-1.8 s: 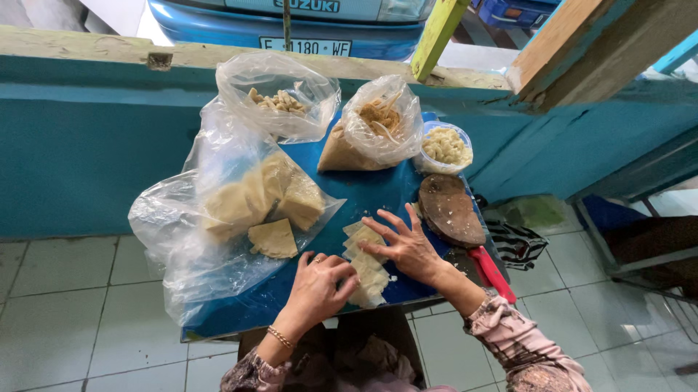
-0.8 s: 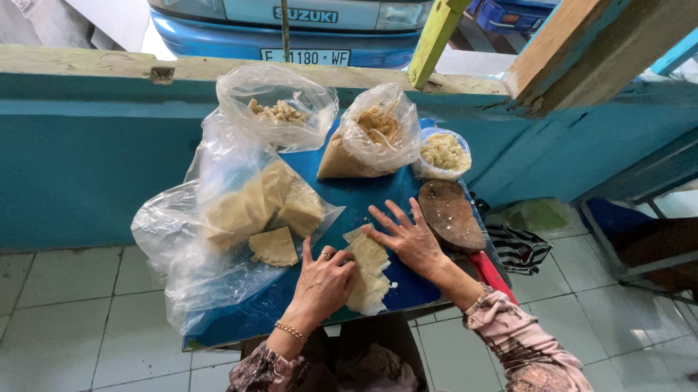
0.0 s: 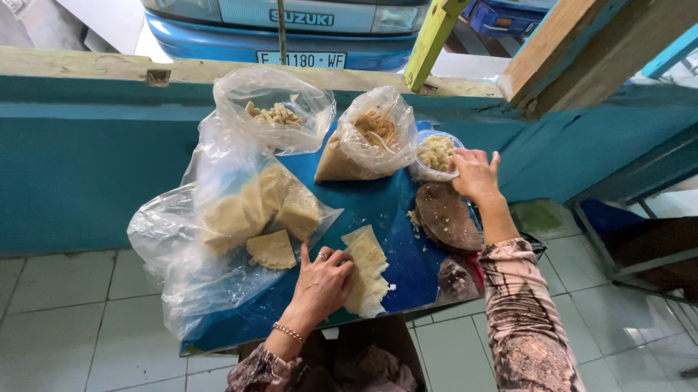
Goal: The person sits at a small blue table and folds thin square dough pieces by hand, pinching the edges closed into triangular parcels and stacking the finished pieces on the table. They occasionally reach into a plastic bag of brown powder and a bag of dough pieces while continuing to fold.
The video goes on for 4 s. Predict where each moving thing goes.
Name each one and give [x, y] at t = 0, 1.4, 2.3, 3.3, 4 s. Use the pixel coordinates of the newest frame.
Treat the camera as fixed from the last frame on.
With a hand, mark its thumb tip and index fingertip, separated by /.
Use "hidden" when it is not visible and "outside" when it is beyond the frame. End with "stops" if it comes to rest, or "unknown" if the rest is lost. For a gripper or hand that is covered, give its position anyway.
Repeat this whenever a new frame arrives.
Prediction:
left hand: [351, 278]/[350, 275] [350, 277]/[350, 275] [351, 279]/[354, 270] [347, 268]/[351, 263] [332, 300]/[331, 294]
right hand: [461, 177]/[452, 171] [405, 233]/[383, 219] [447, 188]/[447, 169] [381, 148]/[386, 146] [390, 131]/[391, 132]

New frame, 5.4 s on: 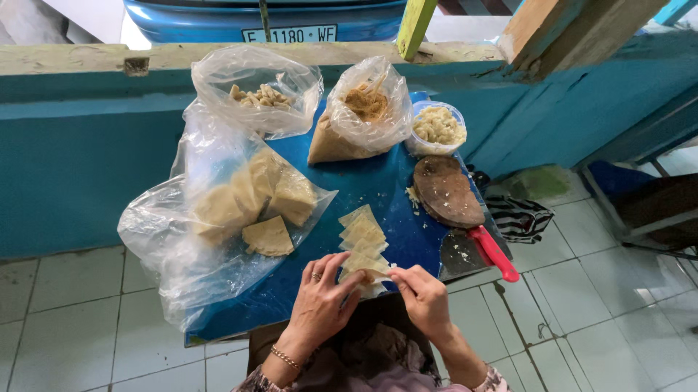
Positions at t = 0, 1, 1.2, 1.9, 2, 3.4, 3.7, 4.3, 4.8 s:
small white plastic spoon: [382, 273] [386, 276] [397, 216] [364, 113] stops
left hand: [357, 293]/[362, 274] [354, 297]/[355, 285] [339, 292]/[339, 281] [348, 285]/[343, 285] [348, 285]/[343, 286] [356, 286]/[354, 286] [356, 279]/[353, 282] [359, 283]/[355, 281] [355, 278]/[353, 277]
right hand: [396, 276]/[391, 270] [409, 274]/[403, 270] [426, 219]/[416, 217] [389, 265]/[393, 262] [389, 286]/[395, 282] [365, 294]/[364, 284] [367, 281]/[366, 277] [364, 276]/[366, 270] [369, 275]/[367, 270]

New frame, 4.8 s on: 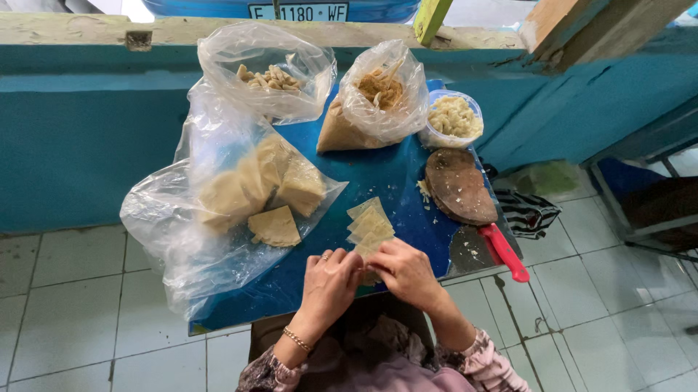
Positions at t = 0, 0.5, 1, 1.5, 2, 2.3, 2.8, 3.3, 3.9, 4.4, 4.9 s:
small white plastic spoon: [378, 99] [378, 99] [378, 99] [378, 99] [378, 99] [378, 99] [378, 99] [380, 100] [380, 83] [377, 79] [391, 99]
thin dough wrapper: [368, 270] [367, 269] [361, 262] [366, 253] [368, 245] [374, 156] hidden hidden hidden hidden hidden
left hand: [360, 269]/[358, 269] [363, 264]/[357, 264] [362, 273]/[357, 260] [365, 273]/[364, 262] [367, 274]/[362, 271] [362, 274]/[361, 272] [357, 277]/[365, 271] [359, 268]/[359, 267] [385, 300]/[388, 286] [387, 300]/[388, 287] [384, 300]/[384, 291]
right hand: [374, 267]/[372, 262] [370, 268]/[373, 263] [375, 272]/[370, 256] [373, 262]/[369, 237] [376, 251]/[375, 243] [381, 155]/[376, 151] [394, 63]/[393, 62] [378, 113]/[389, 117] [382, 98]/[386, 95] [373, 93]/[378, 90] [406, 90]/[396, 84]

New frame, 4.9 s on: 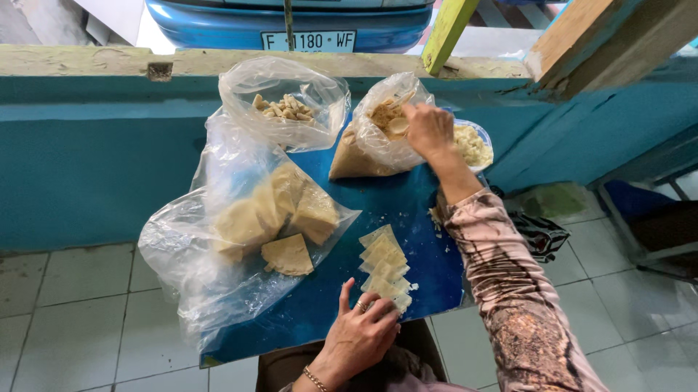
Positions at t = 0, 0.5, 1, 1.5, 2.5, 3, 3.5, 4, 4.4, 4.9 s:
small white plastic spoon: [400, 125] [417, 124] [406, 184] [390, 289] [400, 130] stops
thin dough wrapper: [390, 297] [390, 297] [390, 297] [390, 297] [390, 297] [390, 297] [386, 300] [377, 290] [378, 296] [376, 302]
left hand: [395, 328]/[394, 319] [377, 314]/[377, 303] [346, 290]/[347, 282] [375, 309]/[381, 292] [367, 307]/[357, 300] [366, 305]/[362, 303] [376, 312]/[374, 305] [368, 313]/[372, 307] [372, 322]/[371, 311] [371, 315]/[367, 315]
right hand: [415, 116]/[404, 111] [431, 123]/[427, 123] [429, 186]/[421, 182] [418, 296]/[405, 283] [409, 125]/[408, 123] [408, 281]/[414, 276] [396, 306]/[399, 298] [384, 319]/[381, 301] [378, 310]/[379, 306] [381, 314]/[383, 309]

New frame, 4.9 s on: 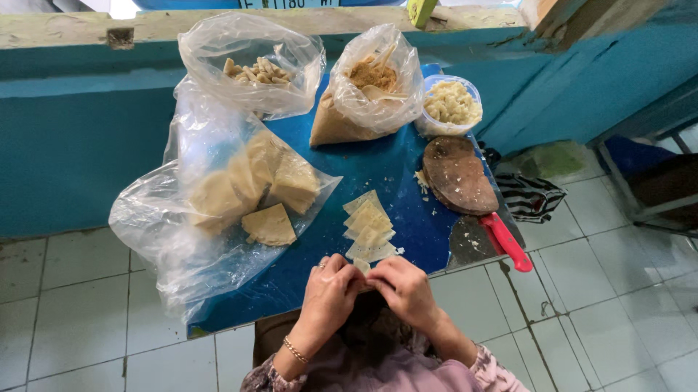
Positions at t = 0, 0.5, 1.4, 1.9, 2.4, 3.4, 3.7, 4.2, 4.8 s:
small white plastic spoon: [380, 94] [380, 94] [380, 94] [380, 94] [380, 94] [385, 87] [389, 86] [386, 198] [373, 241]
thin dough wrapper: [363, 269] [365, 278] [364, 273] [363, 269] [288, 65] hidden hidden hidden hidden
left hand: [362, 282]/[358, 282] [361, 295]/[362, 293] [360, 283]/[363, 278] [363, 273]/[357, 274] [358, 262]/[354, 262] [357, 254]/[344, 249] [357, 250]/[346, 251] [355, 249]/[344, 250] [351, 248]/[350, 241]
right hand: [372, 281]/[373, 275] [374, 289]/[378, 282] [373, 281]/[370, 272] [369, 288]/[370, 265] [293, 74]/[292, 67] [395, 80]/[397, 83] [400, 80]/[401, 82] [408, 196]/[400, 196] [404, 249]/[388, 238]

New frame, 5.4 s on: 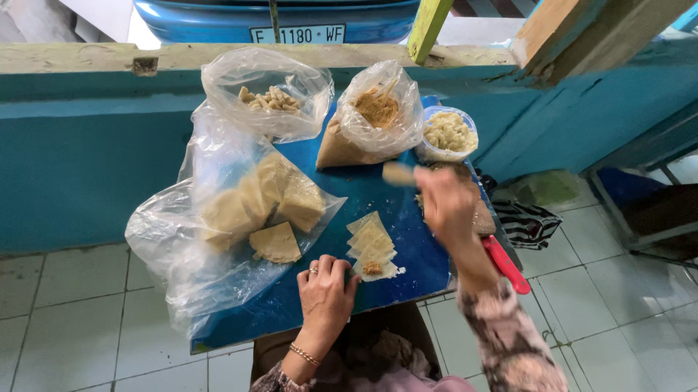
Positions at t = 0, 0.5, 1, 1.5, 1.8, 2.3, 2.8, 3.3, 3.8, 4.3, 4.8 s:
small white plastic spoon: [401, 174] [386, 121] stops
thin dough wrapper: [376, 269] [376, 269] [374, 268] [372, 269] [369, 267] [369, 285] [367, 284] [368, 283] [368, 283] [360, 262] [277, 89]
left hand: [358, 278]/[347, 268] [359, 274]/[350, 274] [362, 276]/[356, 267] [357, 281]/[366, 273] [358, 283]/[363, 279] [362, 288]/[359, 287] [364, 295]/[363, 294] [367, 293]/[367, 287] [360, 292]/[368, 284] [336, 267]/[341, 260] [364, 286]/[370, 279]
right hand: [424, 185]/[419, 176] [395, 234]/[398, 232] [390, 273]/[393, 266] [378, 283]/[374, 267] [379, 286]/[373, 275] [377, 295]/[377, 288] [375, 290]/[376, 285] [375, 292]/[375, 284] [379, 288]/[373, 278] [362, 262]/[364, 254] [375, 89]/[381, 90]

